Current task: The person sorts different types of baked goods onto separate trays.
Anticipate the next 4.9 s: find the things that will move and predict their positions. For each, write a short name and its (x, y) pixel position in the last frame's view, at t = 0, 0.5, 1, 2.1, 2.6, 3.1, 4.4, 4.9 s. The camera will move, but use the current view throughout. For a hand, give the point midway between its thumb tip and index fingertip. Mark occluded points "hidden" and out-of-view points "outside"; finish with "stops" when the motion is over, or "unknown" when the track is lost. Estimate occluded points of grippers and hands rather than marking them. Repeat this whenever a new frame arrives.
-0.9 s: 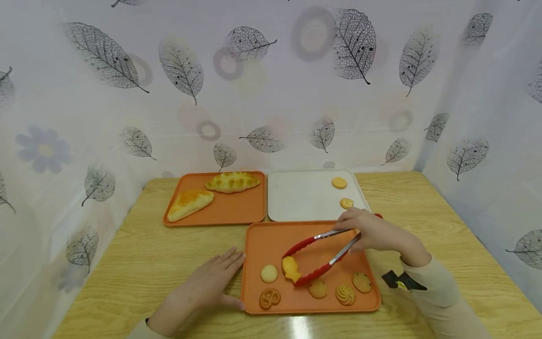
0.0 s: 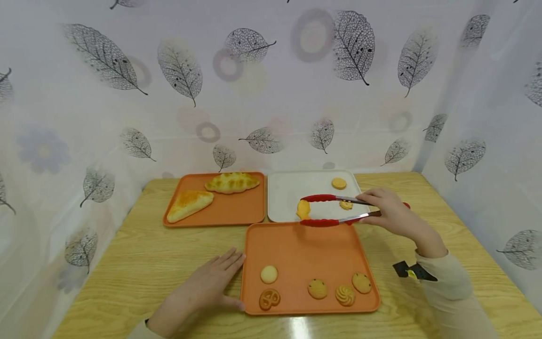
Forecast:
red-tipped metal tongs: (349, 209) (354, 194) (351, 189) (346, 188) (348, 192) (343, 202) (308, 255) (307, 255)
fish-shaped yellow cookie: (303, 210) (313, 181) (316, 176) (314, 181) stops
right hand: (358, 212) (363, 197) (359, 190) (353, 189) (356, 194) (350, 207) (315, 253) (314, 254)

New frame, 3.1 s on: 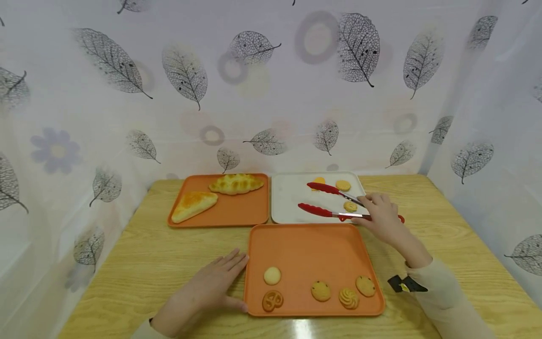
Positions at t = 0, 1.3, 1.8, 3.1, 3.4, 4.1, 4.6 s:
red-tipped metal tongs: (347, 204) (312, 258) (311, 258) (321, 245) (321, 244) (324, 243) (328, 243)
plain pale round cookie: (272, 275) (272, 275) (272, 275) (279, 257) stops
right hand: (355, 210) (320, 255) (318, 257) (329, 244) (331, 244) (332, 243) (339, 243)

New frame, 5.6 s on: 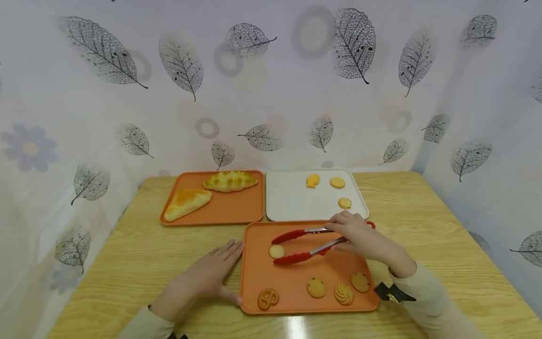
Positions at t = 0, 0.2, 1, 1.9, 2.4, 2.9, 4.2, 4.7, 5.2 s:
red-tipped metal tongs: (318, 241) (318, 240) (345, 211) (356, 205) (354, 205) (329, 225) (309, 268) (316, 258) (331, 227)
plain pale round cookie: (277, 250) (277, 250) (300, 211) (318, 201) stops
brown pretzel-shaped cookie: (268, 299) (268, 299) (268, 299) (268, 299) (268, 299) (268, 299) (268, 299) (275, 285) (284, 238)
right hand: (327, 239) (327, 239) (354, 214) (364, 207) (360, 208) (339, 224) (318, 265) (325, 254) (341, 227)

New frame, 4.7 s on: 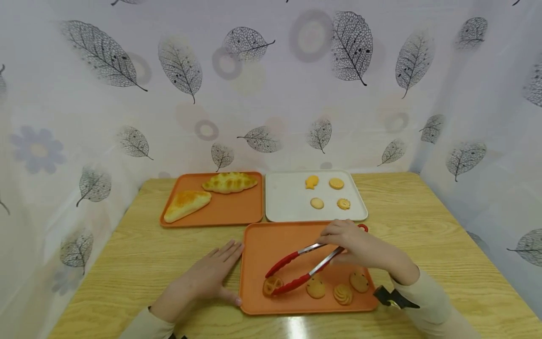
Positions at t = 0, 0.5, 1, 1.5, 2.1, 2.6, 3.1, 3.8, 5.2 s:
red-tipped metal tongs: (313, 259) (328, 229) (337, 208) (331, 192) (326, 189) (325, 193) (336, 212) (348, 250) (359, 268)
brown pretzel-shaped cookie: (273, 286) (282, 239) (292, 212) (291, 192) stops
right hand: (322, 256) (338, 229) (344, 210) (338, 193) (330, 189) (331, 194) (344, 214) (359, 249) (369, 268)

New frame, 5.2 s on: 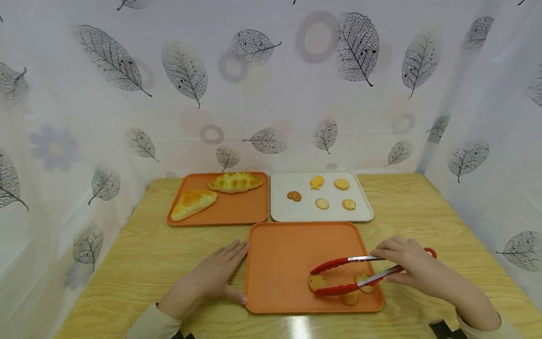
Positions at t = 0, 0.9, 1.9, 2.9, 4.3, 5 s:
red-tipped metal tongs: (366, 270) (357, 216) (345, 207) (377, 227) (422, 279) (416, 278)
round chocolate chip cookie: (318, 282) (311, 222) (305, 211) stops
right hand: (376, 270) (364, 218) (351, 208) (385, 231) (433, 284) (428, 283)

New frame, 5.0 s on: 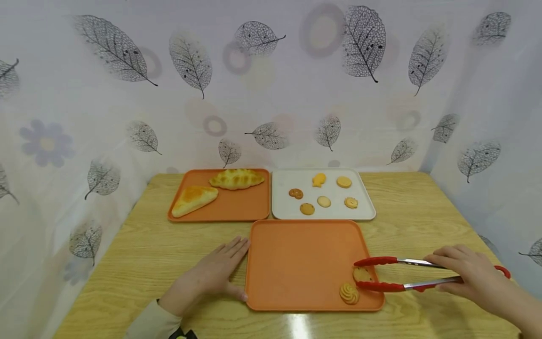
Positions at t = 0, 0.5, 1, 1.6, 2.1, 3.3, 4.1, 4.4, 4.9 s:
red-tipped metal tongs: (419, 274) (401, 254) (381, 230) (353, 204) (332, 183) (312, 174) (334, 188) (347, 200) (368, 217)
round chocolate chip cookie: (362, 276) (347, 256) (331, 232) (310, 204) (293, 184) (280, 178) stops
right hand: (431, 278) (411, 257) (390, 234) (362, 206) (337, 186) (317, 176) (342, 190) (355, 202) (376, 221)

